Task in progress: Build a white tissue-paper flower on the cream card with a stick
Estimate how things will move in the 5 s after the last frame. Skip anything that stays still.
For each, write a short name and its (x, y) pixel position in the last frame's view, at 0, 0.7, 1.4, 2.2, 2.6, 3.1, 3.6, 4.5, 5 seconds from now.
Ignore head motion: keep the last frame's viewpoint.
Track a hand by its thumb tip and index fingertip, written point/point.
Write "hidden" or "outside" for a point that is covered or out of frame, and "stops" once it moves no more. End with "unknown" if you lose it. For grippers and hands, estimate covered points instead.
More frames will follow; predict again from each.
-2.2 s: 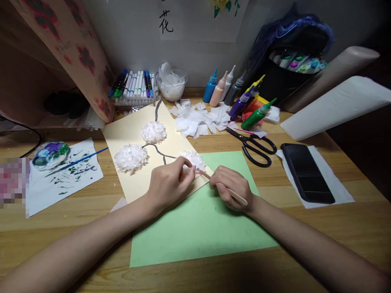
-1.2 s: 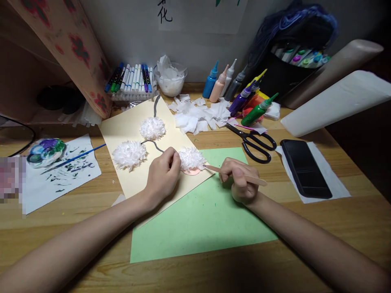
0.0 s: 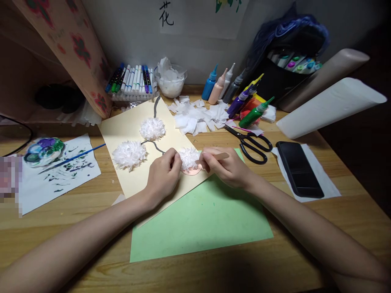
wooden craft stick: (214, 158) (212, 133) (211, 132) (225, 167) (225, 170) (221, 157) (236, 178) (227, 161) (235, 167)
white tissue square: hidden hidden (203, 127) (202, 170) (205, 175) (201, 164) (201, 163) hidden hidden
left hand: (179, 155)/(174, 166) (176, 154)/(171, 166) (176, 154)/(170, 165) (197, 172)/(200, 164) (199, 175)/(195, 176) (189, 162)/(187, 167) (183, 157)/(182, 167) (181, 156)/(179, 168) (180, 155)/(179, 168)
right hand: (203, 153)/(209, 171) (202, 134)/(204, 128) (207, 135)/(207, 131) (214, 175)/(220, 171) (211, 176)/(219, 169) (209, 162)/(215, 157) (238, 170)/(229, 188) (230, 145)/(221, 169) (240, 152)/(229, 176)

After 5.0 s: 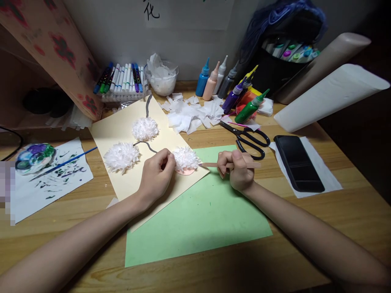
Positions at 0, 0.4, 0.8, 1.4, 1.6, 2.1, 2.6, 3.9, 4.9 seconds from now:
wooden craft stick: (229, 165) (228, 164) (222, 164) (221, 148) (231, 161) (221, 166) (232, 146) (218, 163) (247, 133)
white tissue square: hidden hidden hidden hidden hidden hidden hidden (198, 165) (200, 177)
left hand: (173, 156)/(172, 168) (173, 155)/(171, 168) (172, 156)/(170, 168) (192, 187)/(187, 194) (193, 188)/(191, 192) (192, 188)/(192, 190) (191, 189)/(192, 192) (192, 190)/(189, 193) (194, 182)/(189, 183)
right hand: (233, 150)/(224, 175) (231, 150)/(221, 175) (223, 149)/(216, 173) (218, 128)/(215, 158) (234, 143)/(226, 172) (218, 156)/(216, 175) (231, 124)/(224, 155) (209, 170)/(213, 169) (232, 135)/(237, 132)

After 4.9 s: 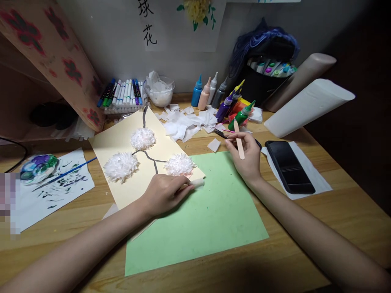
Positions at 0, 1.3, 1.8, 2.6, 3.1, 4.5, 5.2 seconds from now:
wooden craft stick: (239, 140) (220, 176) (221, 167) (219, 171) (215, 168) (224, 145) (213, 174)
white tissue square: (197, 182) (192, 169) hidden hidden hidden hidden hidden
white tissue square: (214, 145) (214, 145) (214, 145) (214, 145) (214, 145) (213, 144) (195, 182)
left hand: (192, 188)/(187, 189) (192, 198)/(184, 202) (189, 202)/(182, 206) (189, 202)/(181, 206) (189, 201)/(181, 206) (187, 201)/(180, 206) (188, 187)/(187, 187)
right hand: (226, 142)/(230, 139) (219, 169)/(214, 185) (221, 153)/(213, 175) (216, 160)/(212, 180) (209, 155)/(208, 177) (215, 150)/(218, 145) (199, 183)/(204, 176)

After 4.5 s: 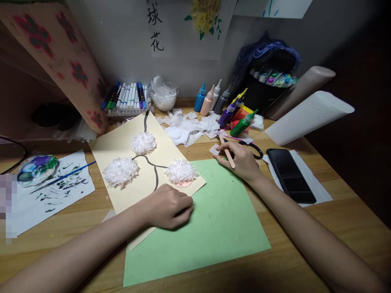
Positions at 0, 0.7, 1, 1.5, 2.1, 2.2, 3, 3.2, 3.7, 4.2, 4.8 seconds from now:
wooden craft stick: (227, 151) (216, 181) (214, 180) (236, 210) (220, 195) (220, 191) (218, 186) (212, 179) (222, 154) (193, 135) (210, 139)
white tissue square: (215, 150) (197, 188) (195, 183) (196, 181) (193, 180) hidden hidden hidden hidden hidden hidden
left hand: (189, 207)/(181, 213) (190, 194)/(190, 193) (187, 186)/(185, 188) (188, 184)/(182, 187) (190, 189)/(183, 197) (192, 195)/(184, 203) (192, 202)/(184, 207) stops
right hand: (217, 156)/(220, 151) (202, 190)/(207, 183) (201, 184)/(204, 181) (241, 210)/(225, 217) (214, 190)/(210, 201) (215, 182)/(210, 198) (212, 175)/(210, 193) (205, 167)/(207, 187) (211, 151)/(210, 160) (190, 136)/(188, 140) (205, 139)/(203, 138)

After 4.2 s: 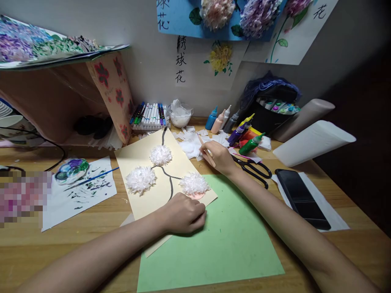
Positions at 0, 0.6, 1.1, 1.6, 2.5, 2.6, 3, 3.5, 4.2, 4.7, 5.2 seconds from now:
wooden craft stick: (206, 151) (222, 155) (244, 177) (223, 187) (238, 202) (238, 202) (233, 191) (236, 196) (229, 168) (242, 188) (253, 203)
white tissue square: hidden (211, 153) (222, 181) (212, 191) (209, 187) hidden hidden hidden hidden hidden hidden
white tissue square: hidden hidden hidden hidden (218, 164) (218, 164) (218, 164) (218, 164) (217, 164) (222, 200) (217, 191)
left hand: (202, 213)/(194, 218) (202, 213)/(194, 218) (204, 213)/(195, 218) (204, 212)/(196, 218) (203, 211)/(206, 211) stops
right hand: (204, 151)/(202, 154) (218, 155)/(216, 154) (233, 180)/(234, 178) (218, 190)/(216, 190) (236, 194)/(229, 209) (235, 194)/(228, 209) (228, 181)/(224, 197) (234, 186)/(227, 204) (221, 171)/(223, 167) (227, 196)/(232, 191) (255, 194)/(245, 213)

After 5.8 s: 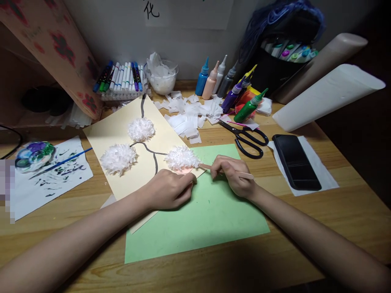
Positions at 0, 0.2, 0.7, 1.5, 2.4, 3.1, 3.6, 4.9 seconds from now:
wooden craft stick: (226, 171) (222, 163) (228, 167) (210, 139) (219, 148) (211, 168) (236, 139) (205, 157)
white tissue square: hidden hidden hidden (193, 140) (193, 160) (186, 189) (185, 175) (180, 164)
white tissue square: hidden hidden hidden hidden (199, 158) (190, 167) (209, 152) (209, 152)
left hand: (189, 186)/(192, 186) (189, 187)/(191, 185) (189, 187)/(192, 185) (187, 186)/(189, 188) (185, 171)/(185, 157) (179, 186)/(179, 186) (178, 176)/(177, 177) (171, 163)/(166, 173)
right hand: (222, 162)/(215, 179) (216, 151)/(213, 172) (226, 155)/(219, 178) (198, 141)/(199, 137) (205, 158)/(209, 146) (194, 175)/(200, 169) (225, 138)/(226, 134) (199, 144)/(194, 163)

